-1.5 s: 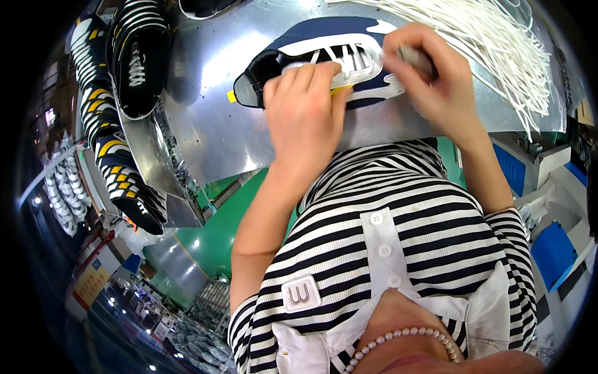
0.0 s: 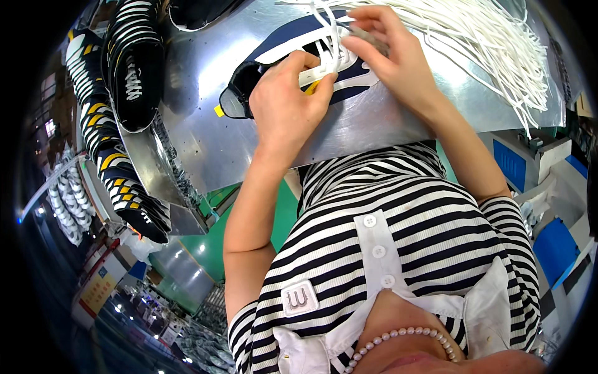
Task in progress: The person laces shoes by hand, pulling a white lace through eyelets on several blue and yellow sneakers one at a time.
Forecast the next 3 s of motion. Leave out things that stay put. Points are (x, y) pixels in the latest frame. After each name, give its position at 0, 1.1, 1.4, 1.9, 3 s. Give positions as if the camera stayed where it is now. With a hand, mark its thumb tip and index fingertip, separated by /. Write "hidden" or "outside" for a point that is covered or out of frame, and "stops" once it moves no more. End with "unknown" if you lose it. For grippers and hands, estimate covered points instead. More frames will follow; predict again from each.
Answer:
navy and white sneaker: (306, 64) (312, 78) (314, 83) (324, 83) (336, 85)
white shoelace: (332, 42) (354, 78) (336, 90) (358, 95) (362, 93)
lacing hook with gray handle: (367, 38) (431, 42) (347, 77) (364, 57) hidden
left hand: (332, 77)/(314, 68) (338, 102)/(311, 66) (341, 109)/(313, 80) (348, 108)/(328, 82) (353, 116)/(327, 67)
right hand: (348, 39)/(351, 22) (402, 56)/(399, 38) (350, 82)/(346, 71) (350, 77)/(344, 66) (423, 12)/outside

